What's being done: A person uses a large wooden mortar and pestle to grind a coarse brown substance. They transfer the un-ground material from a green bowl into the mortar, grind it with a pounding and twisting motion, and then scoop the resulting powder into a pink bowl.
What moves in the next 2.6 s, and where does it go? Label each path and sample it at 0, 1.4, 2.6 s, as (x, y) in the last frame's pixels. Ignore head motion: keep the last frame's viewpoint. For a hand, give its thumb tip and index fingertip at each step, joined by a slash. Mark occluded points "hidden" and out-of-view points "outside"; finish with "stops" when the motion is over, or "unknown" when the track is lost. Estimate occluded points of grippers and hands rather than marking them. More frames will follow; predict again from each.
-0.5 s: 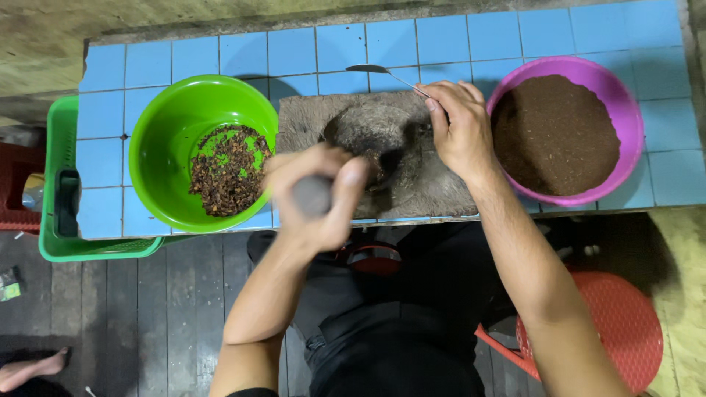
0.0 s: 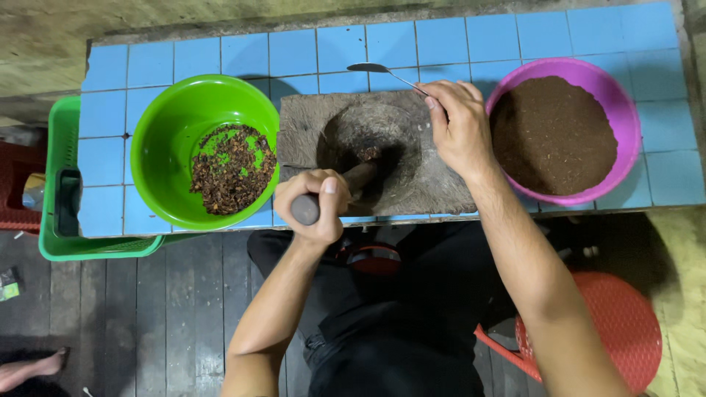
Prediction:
wooden pestle: (342, 185) (351, 185) (371, 198)
left hand: (337, 170)/(338, 202) (366, 200)/(353, 218) (396, 231)/(384, 246)

